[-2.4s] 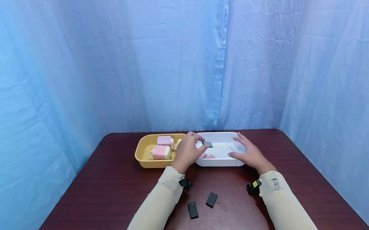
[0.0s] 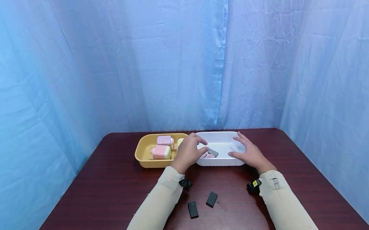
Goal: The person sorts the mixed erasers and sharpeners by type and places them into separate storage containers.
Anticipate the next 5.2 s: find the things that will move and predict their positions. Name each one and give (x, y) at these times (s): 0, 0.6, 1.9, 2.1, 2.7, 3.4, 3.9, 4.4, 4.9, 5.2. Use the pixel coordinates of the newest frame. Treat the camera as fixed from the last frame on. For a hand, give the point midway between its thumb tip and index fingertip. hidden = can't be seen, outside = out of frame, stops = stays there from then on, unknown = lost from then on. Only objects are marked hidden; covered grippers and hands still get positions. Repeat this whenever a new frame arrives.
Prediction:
black eraser: (193, 210) (193, 210) (193, 210) (193, 210) (193, 210) (193, 210) (193, 208) (192, 204) (189, 199) (188, 198)
left hand: (210, 147) (210, 148) (206, 163) (204, 166) (199, 178) (200, 197) (198, 210) (196, 205) (190, 200) (190, 198)

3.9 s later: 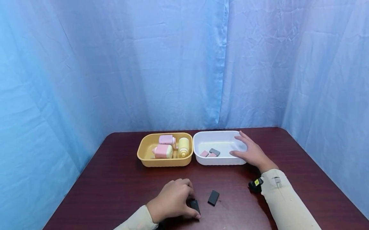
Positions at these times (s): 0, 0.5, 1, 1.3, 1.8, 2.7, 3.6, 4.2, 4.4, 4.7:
black eraser: (195, 207) (193, 203) (190, 198) (190, 197) (192, 193) (197, 178) (204, 163) (207, 155) (207, 154) (208, 151)
left hand: (200, 208) (198, 203) (192, 199) (192, 197) (194, 192) (199, 178) (205, 165) (207, 156) (208, 155) (209, 152)

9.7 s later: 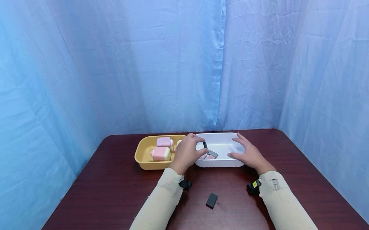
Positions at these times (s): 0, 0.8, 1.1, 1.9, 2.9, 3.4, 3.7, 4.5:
left hand: (209, 146) (210, 146) (209, 147) (212, 152) (217, 166) (218, 175) (217, 180) (215, 196)

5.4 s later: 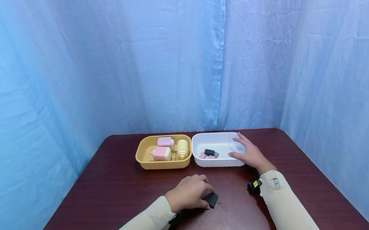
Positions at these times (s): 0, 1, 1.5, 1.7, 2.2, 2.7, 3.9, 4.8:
black eraser: (212, 200) (211, 200) (212, 200) (212, 200) (214, 197) (217, 194) (218, 174) (214, 161)
left hand: (215, 199) (214, 199) (215, 200) (215, 199) (217, 196) (219, 193) (219, 173) (216, 160)

